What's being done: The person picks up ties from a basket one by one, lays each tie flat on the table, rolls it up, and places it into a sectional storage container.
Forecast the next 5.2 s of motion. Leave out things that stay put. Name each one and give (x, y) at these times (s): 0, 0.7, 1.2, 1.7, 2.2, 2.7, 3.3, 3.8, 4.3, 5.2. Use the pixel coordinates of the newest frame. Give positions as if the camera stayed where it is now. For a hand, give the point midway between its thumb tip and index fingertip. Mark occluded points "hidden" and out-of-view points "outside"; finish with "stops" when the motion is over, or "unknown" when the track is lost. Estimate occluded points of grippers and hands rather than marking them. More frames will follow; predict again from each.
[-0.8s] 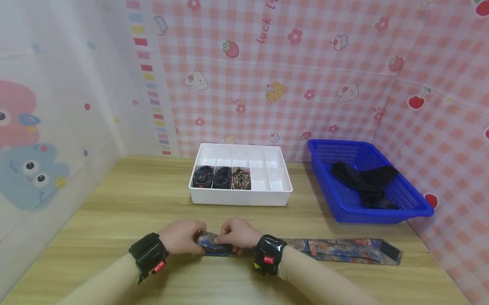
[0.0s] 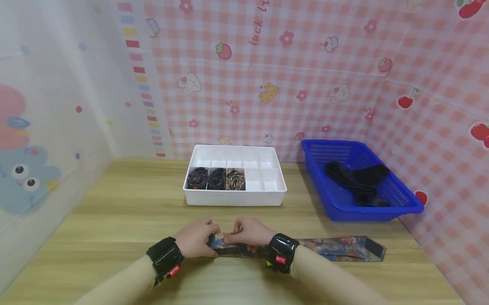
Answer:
blue and orange patterned tie: (306, 247) (302, 246) (307, 245) (312, 243) (300, 240) (306, 239) (309, 238) (304, 238) stops
left hand: (218, 243) (209, 241) (228, 235) (229, 242) (225, 232) (232, 238) (228, 246) (227, 235) (237, 234) (249, 230)
right hand: (230, 235) (229, 236) (227, 233) (238, 234) (231, 235) (236, 238) (235, 240) (238, 235) (240, 236) (246, 235)

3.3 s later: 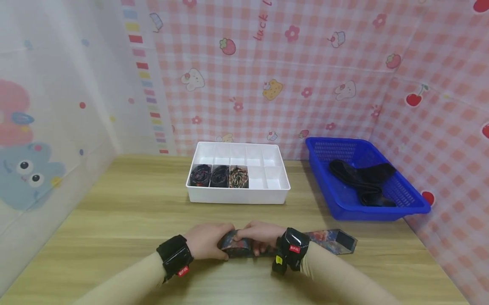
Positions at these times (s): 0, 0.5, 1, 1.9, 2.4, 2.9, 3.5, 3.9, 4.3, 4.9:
blue and orange patterned tie: (312, 237) (307, 237) (305, 237) (303, 237) (258, 240) (247, 241) (276, 230) (274, 230) (271, 226) (241, 243)
left hand: (230, 244) (229, 233) (240, 232) (252, 229) (248, 241) (237, 240) (227, 238) (225, 243) (230, 247) (239, 240)
right hand: (237, 239) (240, 233) (243, 234) (248, 234) (256, 237) (248, 237) (234, 235) (232, 236) (232, 241) (244, 232)

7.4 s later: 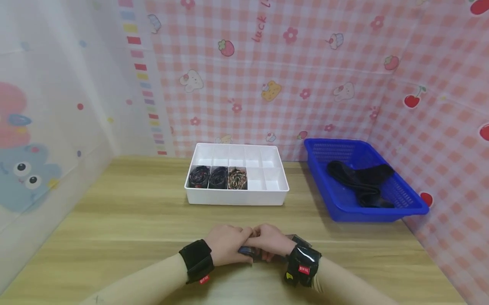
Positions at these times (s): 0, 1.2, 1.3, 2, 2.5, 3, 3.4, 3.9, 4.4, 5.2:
blue and orange patterned tie: (248, 252) (241, 244) (240, 244) (256, 247) (252, 245) (262, 244) (265, 255) (256, 256) (249, 233) (251, 212)
left hand: (248, 245) (236, 235) (236, 234) (257, 233) (251, 230) (259, 238) (257, 251) (254, 254) (248, 232) (254, 207)
right hand: (246, 240) (245, 236) (245, 236) (244, 231) (253, 230) (254, 234) (263, 251) (265, 251) (250, 246) (268, 222)

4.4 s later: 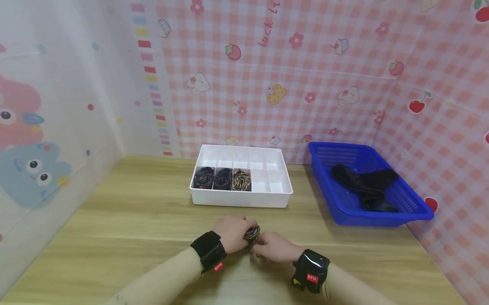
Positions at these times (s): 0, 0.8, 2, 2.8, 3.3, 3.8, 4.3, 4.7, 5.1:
blue and orange patterned tie: (252, 234) (254, 213) hidden (264, 181) stops
dark navy tie: (367, 186) (367, 186) (367, 186) (367, 186) (358, 185) (351, 185) (342, 167) (308, 166) (287, 197)
left hand: (251, 233) (258, 209) (265, 174) (266, 180) (264, 177) (265, 177) (285, 166) (303, 183) (249, 228)
right hand: (253, 247) (271, 223) (278, 220) (345, 166) unknown

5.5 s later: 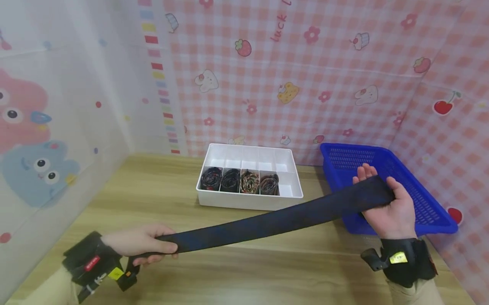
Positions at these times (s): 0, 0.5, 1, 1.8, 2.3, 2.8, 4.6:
dark navy tie: (267, 225) (256, 260) (275, 249) (214, 274) (220, 265) (232, 210) (255, 265)
left hand: (177, 247) (130, 250) (169, 227) (154, 253) (124, 241) (161, 203) (129, 254)
right hand: (373, 171) (401, 215) (358, 220) (200, 268) (260, 281) unknown

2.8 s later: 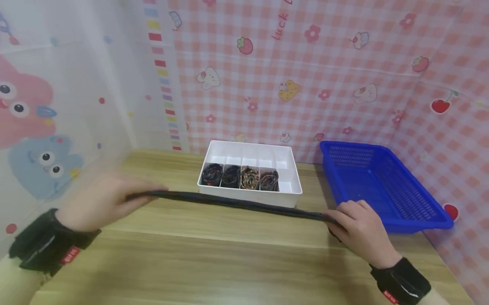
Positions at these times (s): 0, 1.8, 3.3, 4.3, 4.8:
dark navy tie: (233, 203) (255, 259) (272, 255) (294, 257) (305, 256)
left hand: (164, 197) (131, 248) (157, 234) (187, 225) (180, 239)

